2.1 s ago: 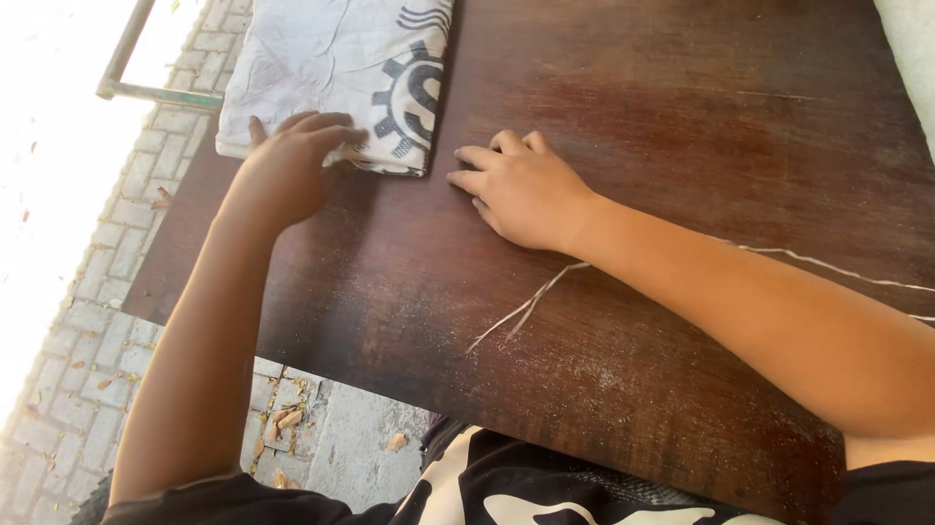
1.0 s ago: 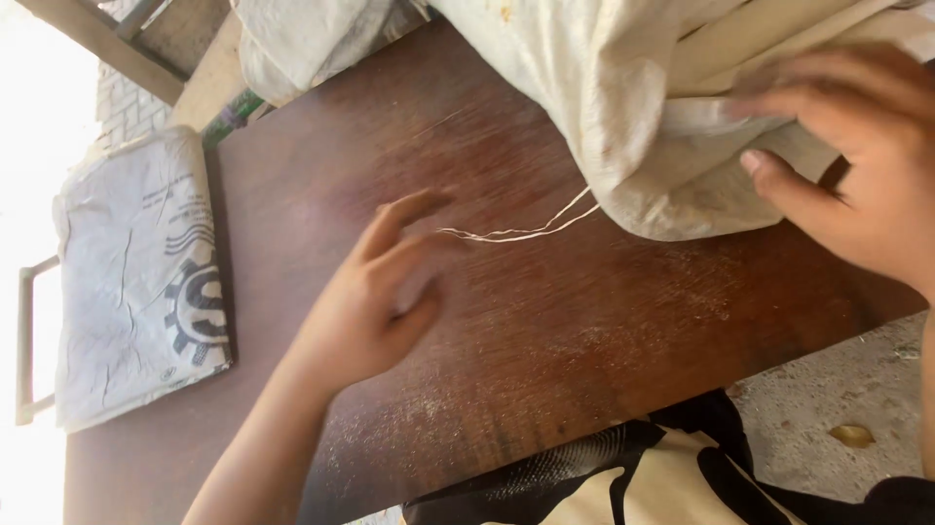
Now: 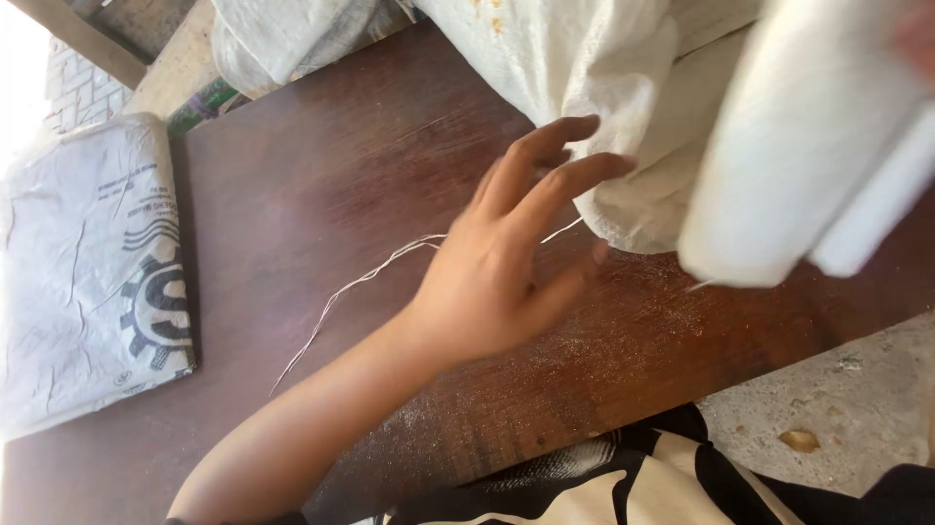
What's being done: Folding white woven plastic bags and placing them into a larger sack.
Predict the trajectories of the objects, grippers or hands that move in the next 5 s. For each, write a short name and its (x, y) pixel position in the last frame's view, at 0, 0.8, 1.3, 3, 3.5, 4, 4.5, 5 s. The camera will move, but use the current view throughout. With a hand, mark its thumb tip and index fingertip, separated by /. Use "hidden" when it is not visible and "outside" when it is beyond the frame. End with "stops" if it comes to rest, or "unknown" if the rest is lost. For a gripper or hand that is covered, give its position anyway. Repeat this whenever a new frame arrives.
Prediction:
white woven plastic bag with stitched edge: (640, 133) (346, 232) (372, 273) (364, 248) (387, 222) (321, 178) (328, 227) (326, 223)
left hand: (583, 241)/(603, 177) (366, 279)/(240, 199) (320, 313)/(345, 264) (195, 312)/(232, 276) (238, 287)/(230, 258) (298, 282)/(249, 247) (240, 338)/(251, 282) (270, 344)/(274, 316)

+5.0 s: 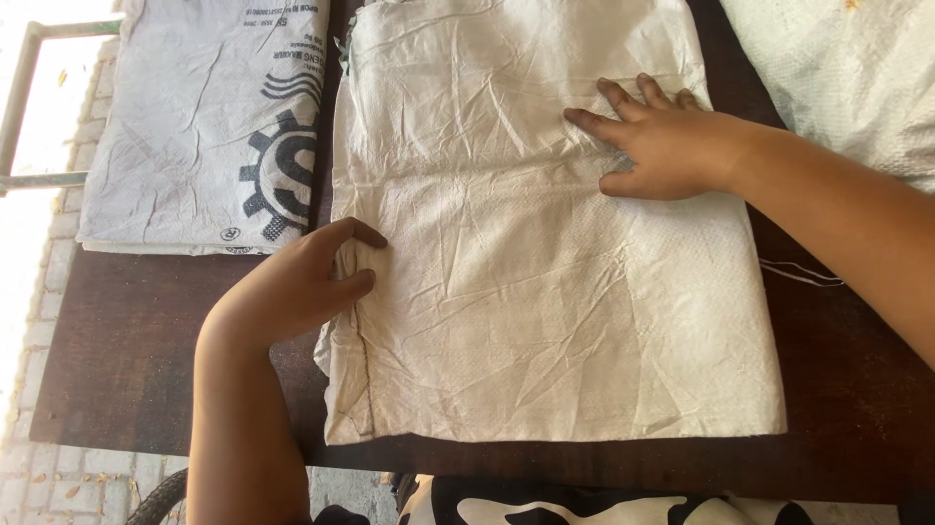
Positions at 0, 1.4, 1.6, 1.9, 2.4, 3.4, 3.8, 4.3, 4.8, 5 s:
white woven plastic bag with black print: hidden hidden (912, 266) (570, 143) (486, 180) (499, 171) (523, 178) (539, 177) (554, 92) (575, 81)
left hand: (377, 283)/(381, 250) (547, 313)/(575, 270) (546, 320)/(580, 250) (544, 271)/(510, 146) (471, 214)/(476, 187) (405, 196)/(407, 173) (383, 197)/(386, 162) (361, 186)/(359, 144) (304, 108)/(297, 67) (275, 109)/(262, 94)

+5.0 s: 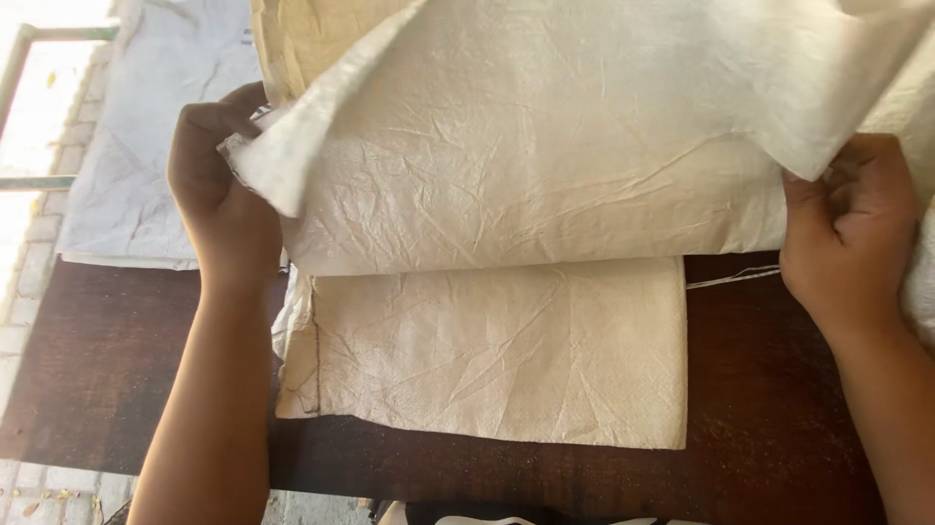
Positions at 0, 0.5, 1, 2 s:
white woven plastic bag with black print: (541, 124) (515, 166) (488, 190) (516, 206)
left hand: (268, 145)/(256, 132) (142, 141)/(168, 164) (196, 167)/(224, 131) (215, 295)/(252, 236)
right hand: (781, 168)/(797, 147) (776, 204)/(766, 190) (728, 197)/(730, 180) (722, 166)/(718, 111)

